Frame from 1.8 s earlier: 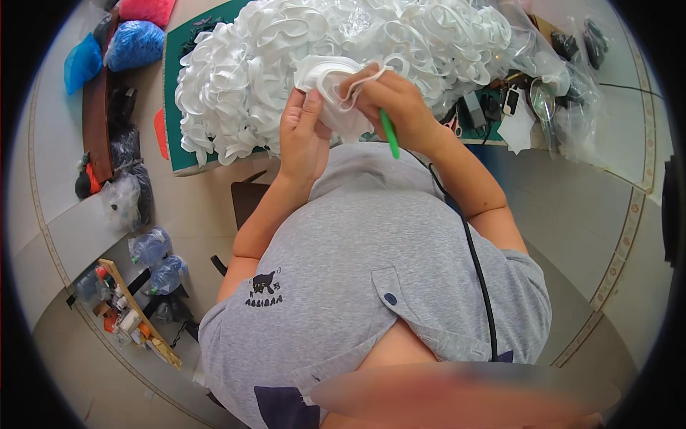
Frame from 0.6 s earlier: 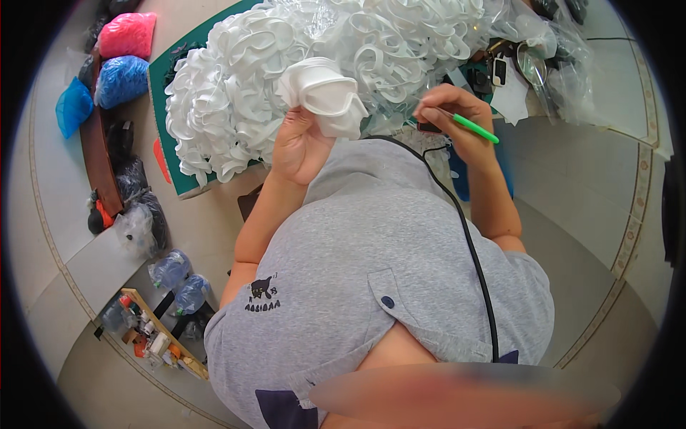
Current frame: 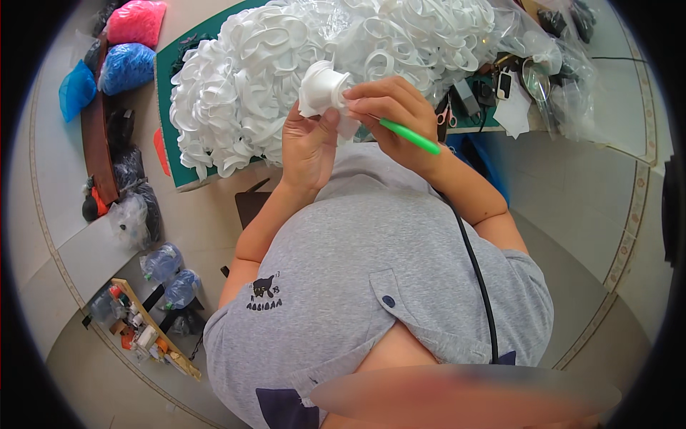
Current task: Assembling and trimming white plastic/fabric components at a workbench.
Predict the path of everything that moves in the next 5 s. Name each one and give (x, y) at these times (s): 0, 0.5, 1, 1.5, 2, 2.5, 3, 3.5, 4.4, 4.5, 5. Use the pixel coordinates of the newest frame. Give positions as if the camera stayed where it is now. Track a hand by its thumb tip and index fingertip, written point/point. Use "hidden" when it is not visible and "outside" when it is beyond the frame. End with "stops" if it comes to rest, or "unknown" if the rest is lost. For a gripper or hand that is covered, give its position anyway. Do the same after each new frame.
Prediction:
green-handled pick tool: (402, 132) (504, 50) (517, 69) (501, 97) (482, 126) (441, 100) (476, 121) (428, 127) (483, 129) (491, 121) (433, 82)
white rubber goggle frame: (326, 92) (364, 126) (383, 92) (372, 87) (369, 90) (371, 125) (370, 103) (360, 106) (390, 89) (400, 87) (378, 93)
left hand: (332, 114)/(323, 85) (299, 129)/(336, 125) (349, 98)/(366, 84) (360, 92)/(385, 110) (360, 95)/(385, 97) (383, 129)/(375, 106) (355, 97)/(363, 95) (349, 97)/(358, 100) (313, 91)/(330, 87) (305, 93)/(322, 87) (360, 111)/(365, 113)
right hand: (356, 111)/(356, 106) (468, 32)/(464, 31) (494, 52)/(488, 47) (509, 64)/(501, 54) (444, 91)/(440, 80) (425, 58)/(425, 52) (433, 106)/(424, 95) (379, 103)/(386, 103) (475, 72)/(485, 64) (491, 71)/(498, 63) (411, 67)/(411, 50)

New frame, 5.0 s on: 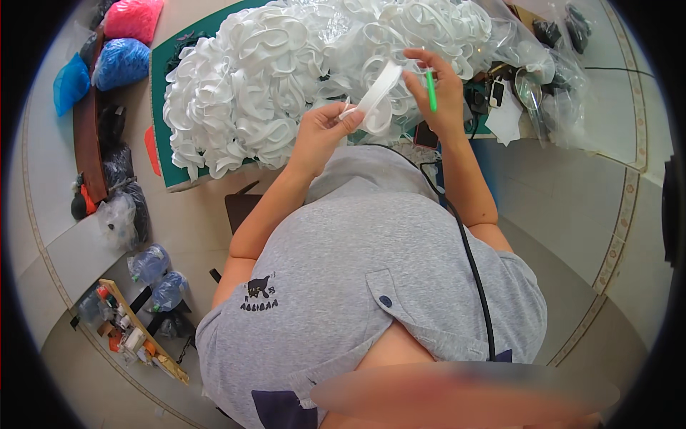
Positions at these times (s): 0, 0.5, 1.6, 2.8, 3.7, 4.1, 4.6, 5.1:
green-handled pick tool: (431, 88) (426, 127) (409, 132) (404, 119) (427, 96) (437, 87) (419, 118) (446, 103)
white rubber goggle frame: (377, 97) (367, 113) (349, 109) (349, 115) (398, 101) (382, 100) (361, 91) (353, 102)
left hand: (359, 113)/(364, 116) (337, 100)/(347, 98) (338, 99)/(351, 92) (342, 101)/(337, 92) (345, 104)/(351, 85) (365, 107)/(367, 109) (349, 99)/(354, 93) (348, 105)/(351, 95)
right hand: (410, 72)/(411, 57) (391, 98)/(386, 86) (363, 119)/(370, 111) (366, 109)/(383, 102) (438, 69)/(438, 70) (410, 60)/(400, 65) (383, 100)/(404, 101) (418, 80)/(411, 84)

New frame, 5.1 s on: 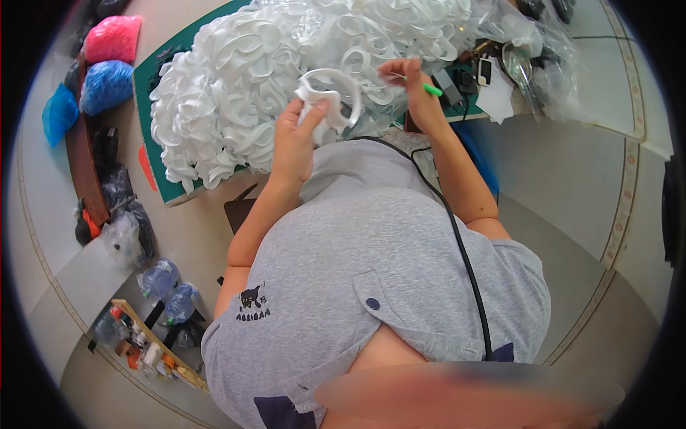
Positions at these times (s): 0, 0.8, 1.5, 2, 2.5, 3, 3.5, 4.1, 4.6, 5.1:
green-handled pick tool: (428, 88) (438, 111) (404, 122) (404, 121) (404, 127) (381, 83) (377, 88) (433, 33) outside (467, 87)
pink-handled scissors: hidden hidden (379, 133) (376, 131) (374, 137) (373, 95) (366, 102) (421, 41) outside (460, 90)
white rubber goggle frame: (329, 99) (330, 110) (308, 102) (310, 102) (311, 108) (337, 115) (335, 121) (380, 60) hidden hidden
left hand: (324, 103)/(327, 92) (328, 113)/(327, 95) (329, 110)/(318, 83) (328, 110)/(316, 85) (325, 116)/(317, 89) (346, 124)/(348, 101) (335, 124)/(333, 113) (280, 160)/(269, 151) (286, 228)/(283, 226) (278, 196)/(276, 193)
right hand: (396, 67)/(390, 72) (432, 120)/(440, 119) (387, 139)/(382, 159) (380, 143)/(374, 157) (379, 157)/(376, 161) (358, 116)/(359, 88) (354, 118)/(360, 93) (407, 46)/(416, 31) outside (456, 83)/(464, 90)

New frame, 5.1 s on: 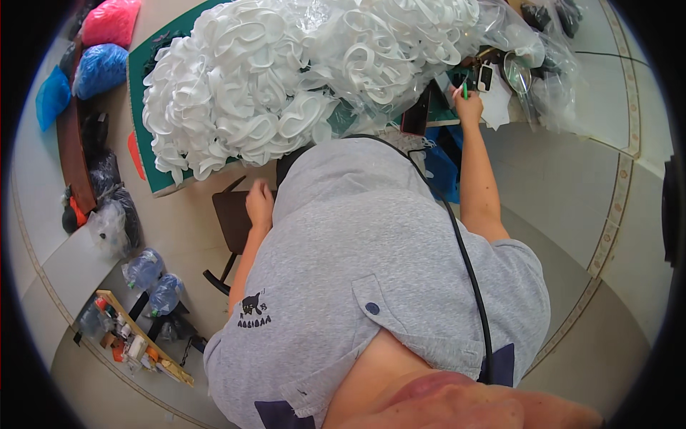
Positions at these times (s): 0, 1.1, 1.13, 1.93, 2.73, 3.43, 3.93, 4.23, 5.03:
green-handled pick tool: (465, 89) (329, 98) (327, 107) (343, 71) (319, 77) (334, 84) (347, 56) (318, 56) (387, 68)
pink-handled scissors: (459, 91) (443, 82) stops
white rubber goggle frame: (304, 115) (273, 123) (274, 123) (283, 94) (283, 113) (271, 113) (234, 116) (262, 111) (238, 102)
thin white scrap strip: hidden hidden hidden hidden hidden hidden (317, 86) (287, 81) (344, 84)
left hand: (270, 192)/(267, 190) (259, 132)/(257, 128) (259, 133)/(257, 130) (259, 105)/(267, 95) (264, 121)/(274, 112) (253, 118)/(263, 109) (189, 135)/(206, 101) (236, 123)/(245, 99) (197, 129)/(201, 104)
right hand: (455, 84)/(463, 92) (334, 96)/(336, 101) (329, 106)/(332, 107) (326, 86)/(317, 88) (299, 93)/(302, 93) (312, 106)/(321, 103) (332, 72)/(331, 79) (303, 73)/(296, 77) (375, 78)/(370, 84)

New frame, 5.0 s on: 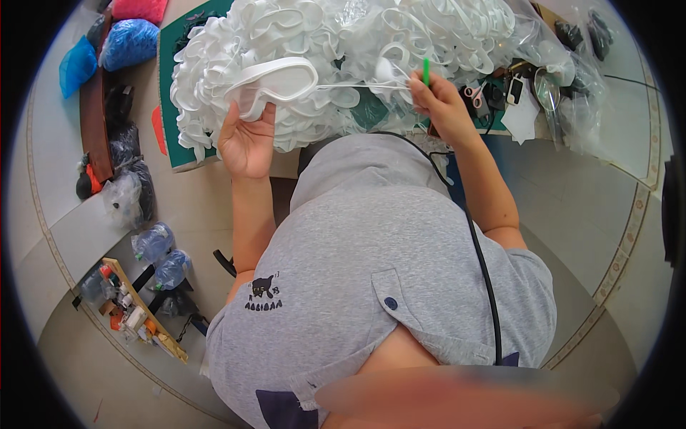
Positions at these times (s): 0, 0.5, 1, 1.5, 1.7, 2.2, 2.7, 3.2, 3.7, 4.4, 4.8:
green-handled pick tool: (426, 73) (524, 153) (442, 139) (352, 98) (334, 145) (356, 114) (454, 103) (475, 179) (461, 144) (358, 91) (367, 89)
white rubber goggle frame: (273, 86) (288, 92) (309, 95) (281, 117) (273, 113) (278, 123) (354, 107) (348, 96) (343, 107) (314, 115) (325, 115)
thin white scrap strip: (381, 83) (470, 125) (433, 120) (367, 64) (325, 129) (345, 124) (415, 110) (425, 151) hidden hidden hidden
left hand: (228, 107)/(234, 83) (237, 92)/(261, 79) (281, 89)/(295, 83) (247, 119)/(261, 107) (242, 115)/(255, 105) (250, 109)/(249, 94) (344, 115)/(345, 107) (330, 112)/(325, 98) (319, 121)/(318, 102) (313, 103)/(314, 95) (313, 99)/(321, 93)
right hand: (412, 81)/(406, 86) (513, 154)/(508, 154) (436, 144)/(439, 137) (362, 106)/(364, 103) (344, 152)/(342, 144) (355, 124)/(359, 119) (441, 110)/(437, 101) (463, 177)/(463, 178) (448, 146)/(444, 145) (342, 106)/(349, 104) (346, 105)/(347, 101)

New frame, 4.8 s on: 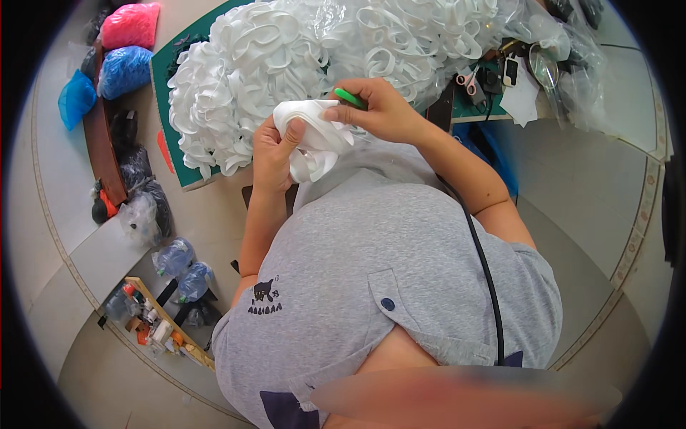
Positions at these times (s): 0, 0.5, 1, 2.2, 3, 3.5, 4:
green-handled pick tool: (349, 99) (317, 101) (400, 77) (412, 87) (354, 116) hidden hidden
white rubber goggle frame: (311, 131) (315, 166) (316, 146) (311, 142) (323, 142) (362, 74) (345, 78)
left hand: (295, 118)/(305, 109) (328, 164)/(343, 159) (317, 141)/(320, 128) (328, 157)/(289, 105) (290, 122)/(316, 119) (247, 131)/(269, 127) (297, 114)/(324, 102)
right hand: (330, 118)/(332, 113) (302, 115)/(304, 106) (407, 44)/(378, 77) (376, 94)/(362, 99) (319, 129)/(332, 126) (409, 51)/(380, 47) (388, 46)/(356, 42)

